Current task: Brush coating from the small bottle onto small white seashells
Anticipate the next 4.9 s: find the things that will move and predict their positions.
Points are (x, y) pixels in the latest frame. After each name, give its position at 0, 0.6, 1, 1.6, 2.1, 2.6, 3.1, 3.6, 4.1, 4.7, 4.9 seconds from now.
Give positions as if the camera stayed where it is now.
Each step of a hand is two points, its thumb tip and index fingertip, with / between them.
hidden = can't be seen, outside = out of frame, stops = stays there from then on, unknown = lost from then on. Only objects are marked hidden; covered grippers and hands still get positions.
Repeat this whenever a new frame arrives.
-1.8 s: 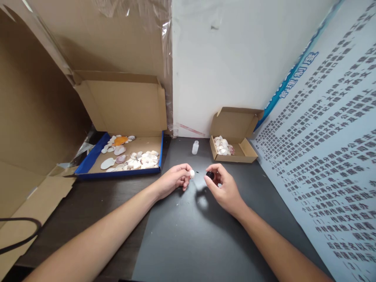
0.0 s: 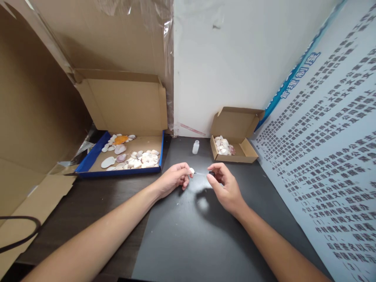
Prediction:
black bottle cap with applicator brush: (207, 174) (208, 175) (207, 176) (208, 176) (208, 176) (203, 168) (204, 170) (204, 174) stops
right hand: (207, 176)/(208, 172) (207, 177)/(208, 175) (206, 178)/(208, 176) (206, 178)/(208, 176) (206, 178)/(207, 176) (202, 167)/(204, 167) (207, 170)/(208, 169) (206, 175)/(207, 173) stops

